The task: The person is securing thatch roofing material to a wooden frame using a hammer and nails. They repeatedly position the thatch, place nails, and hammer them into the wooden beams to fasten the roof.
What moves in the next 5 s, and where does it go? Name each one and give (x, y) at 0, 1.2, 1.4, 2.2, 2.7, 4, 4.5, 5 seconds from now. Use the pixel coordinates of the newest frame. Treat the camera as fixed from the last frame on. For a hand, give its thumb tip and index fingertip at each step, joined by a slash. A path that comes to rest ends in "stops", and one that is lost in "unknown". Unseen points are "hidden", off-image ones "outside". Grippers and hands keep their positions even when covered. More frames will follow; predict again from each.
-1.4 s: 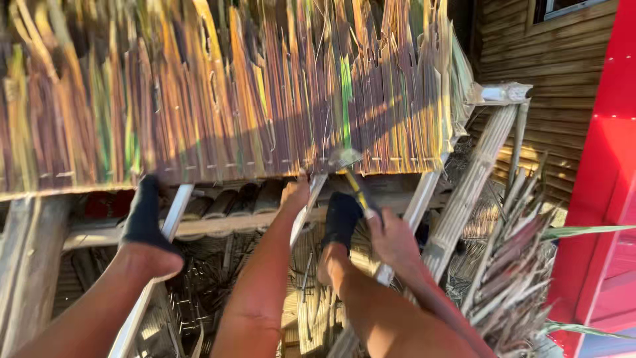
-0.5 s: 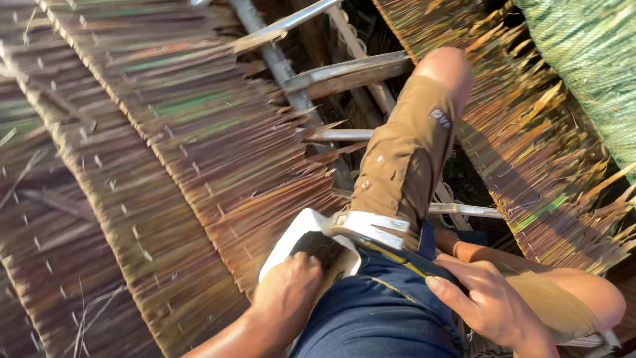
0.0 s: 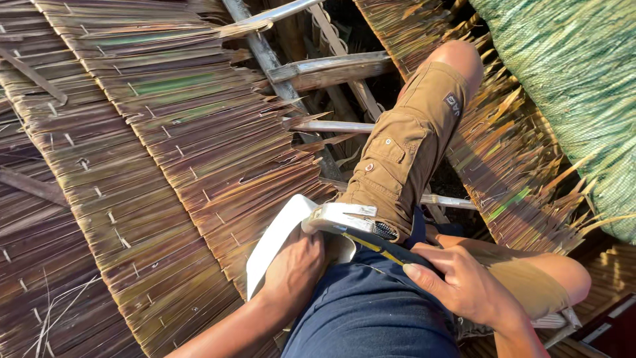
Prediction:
claw hammer with yellow and black handle: (376, 245) (447, 145) (433, 151) (456, 138) (432, 147) (455, 136) (435, 149) (410, 87)
left hand: (312, 260)/(312, 241) (433, 123)/(435, 121) (428, 133)/(429, 131) (430, 133)/(431, 132) (415, 118)/(409, 117) (407, 129)/(404, 129) (409, 129)/(405, 129) (384, 28)/(391, 34)
right hand: (408, 270)/(413, 273) (441, 155)/(433, 164) (427, 156)/(418, 167) (449, 134)/(440, 144) (425, 151)/(414, 162) (447, 136)/(440, 144) (429, 151)/(421, 161) (401, 104)/(387, 120)

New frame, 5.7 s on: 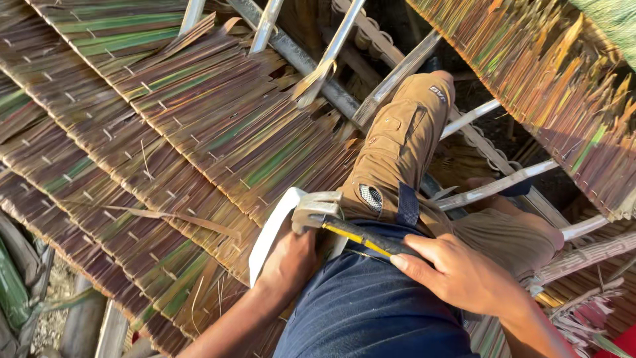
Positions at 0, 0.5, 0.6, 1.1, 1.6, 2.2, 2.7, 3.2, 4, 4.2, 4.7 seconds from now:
claw hammer with yellow and black handle: (363, 240) (376, 210) (389, 208) (528, 177) (522, 62) (446, 49) (458, 46) (466, 38) (446, 54) (444, 55) (479, 26)
left hand: (310, 243)/(312, 224) (313, 245)/(316, 241) (312, 245)/(315, 244) (461, 101)/(474, 93) (481, 8)/(485, 3) (442, 21)/(444, 19) (435, 38)/(436, 37) (438, 37)/(440, 35) (422, 32)/(418, 36) (419, 38)/(417, 41) (416, 41)/(412, 41)
right hand: (402, 262)/(404, 240) (412, 242)/(411, 240) (423, 241)/(419, 240) (549, 220)/(519, 238) (525, 89)/(505, 110) (441, 59)/(436, 73) (451, 55)/(443, 69) (458, 43)/(449, 58) (441, 61)/(434, 76) (439, 62)/(432, 78) (470, 35)/(458, 49)

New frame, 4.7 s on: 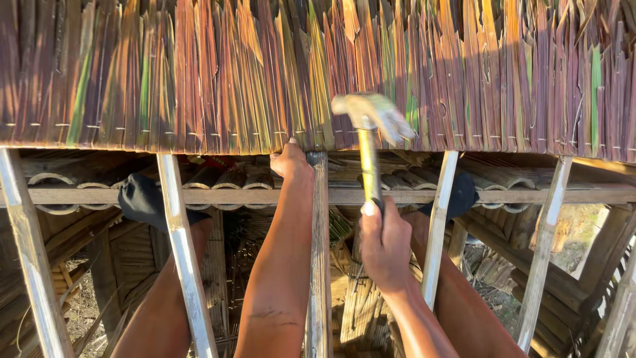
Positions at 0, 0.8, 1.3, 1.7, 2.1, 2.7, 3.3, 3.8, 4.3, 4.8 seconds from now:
claw hammer with yellow and black handle: (370, 164) (339, 187) outside outside outside outside (179, 174) (174, 176) (201, 173) (191, 169)
left hand: (292, 143)/(287, 144) (297, 147)/(292, 152) outside outside outside outside (145, 145)/(146, 139) (166, 149)/(167, 144) (144, 132)/(147, 131) (157, 133)/(155, 134)
right hand: (369, 209)/(365, 216) (346, 212)/(353, 215) outside outside outside unknown

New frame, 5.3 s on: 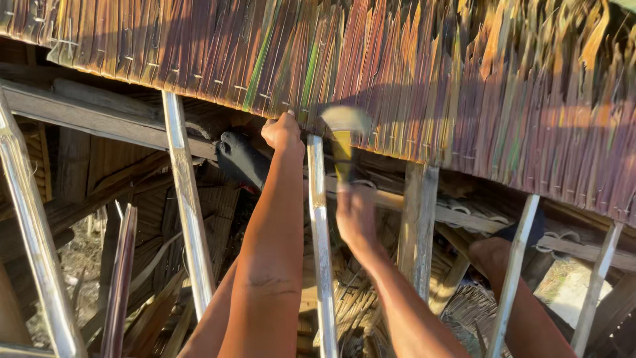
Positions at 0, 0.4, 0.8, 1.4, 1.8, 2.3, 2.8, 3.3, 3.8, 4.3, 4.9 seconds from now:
claw hammer with yellow and black handle: (343, 159) (332, 142) (370, 216) outside outside outside outside (204, 118) (196, 105) (219, 116) (192, 110)
left hand: (284, 117)/(280, 119) (287, 115)/(283, 115) (253, 166)/(256, 162) outside outside outside outside (148, 91)/(148, 84) (172, 96)/(172, 91) (133, 94)/(106, 80) (157, 80)/(153, 86)
right hand: (354, 181)/(348, 192) (340, 188)/(344, 189) (375, 243)/(375, 260) outside outside outside outside (218, 137)/(237, 146) (208, 144)/(224, 156) (232, 142)/(251, 152) (211, 148)/(235, 154)

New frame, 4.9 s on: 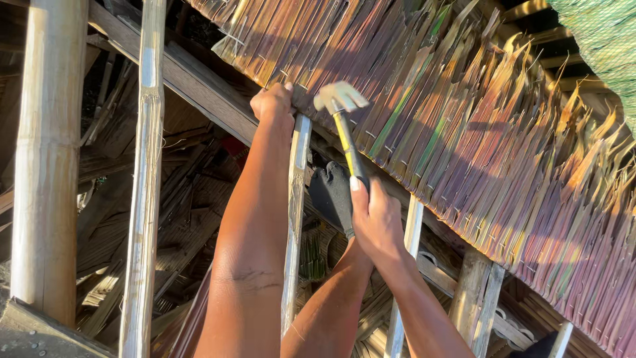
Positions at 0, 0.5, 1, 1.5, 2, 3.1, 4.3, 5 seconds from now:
claw hammer with yellow and black handle: (348, 142) (387, 157) (339, 136) (410, 293) outside outside (365, 343) outside
left hand: (285, 84)/(275, 86) (284, 85)/(281, 93) (285, 83)/(282, 89) (227, 210)/(236, 203) outside outside (233, 304)/(233, 294) outside
right hand: (356, 187)/(364, 197) (350, 172)/(350, 181) (348, 168)/(356, 177) (418, 332)/(417, 356) outside outside (343, 327)/(340, 302) outside

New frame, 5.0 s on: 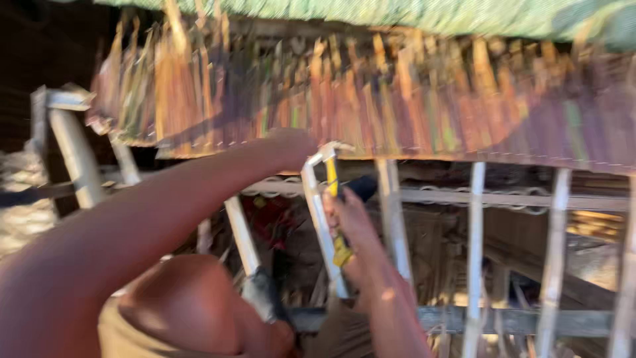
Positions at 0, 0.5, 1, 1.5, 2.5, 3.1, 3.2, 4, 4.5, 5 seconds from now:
claw hammer with yellow and black handle: (336, 199) (305, 269) (261, 265) (155, 217) (53, 205) (98, 161) (88, 144) (77, 184) outside outside
left hand: (307, 165)/(307, 160) (232, 238)/(237, 232) (161, 221)/(163, 218) (43, 190)/(50, 179) (50, 190)/(68, 182) (94, 148)/(101, 145) (85, 130)/(90, 125) (75, 170)/(72, 160) outside outside
right hand: (320, 197)/(322, 200) (287, 272)/(292, 259) (240, 274)/(250, 262) (142, 217)/(153, 217) (42, 207)/(56, 205) (94, 178)/(103, 154) (82, 153)/(87, 130) (91, 194)/(111, 184) outside outside/(1, 227)

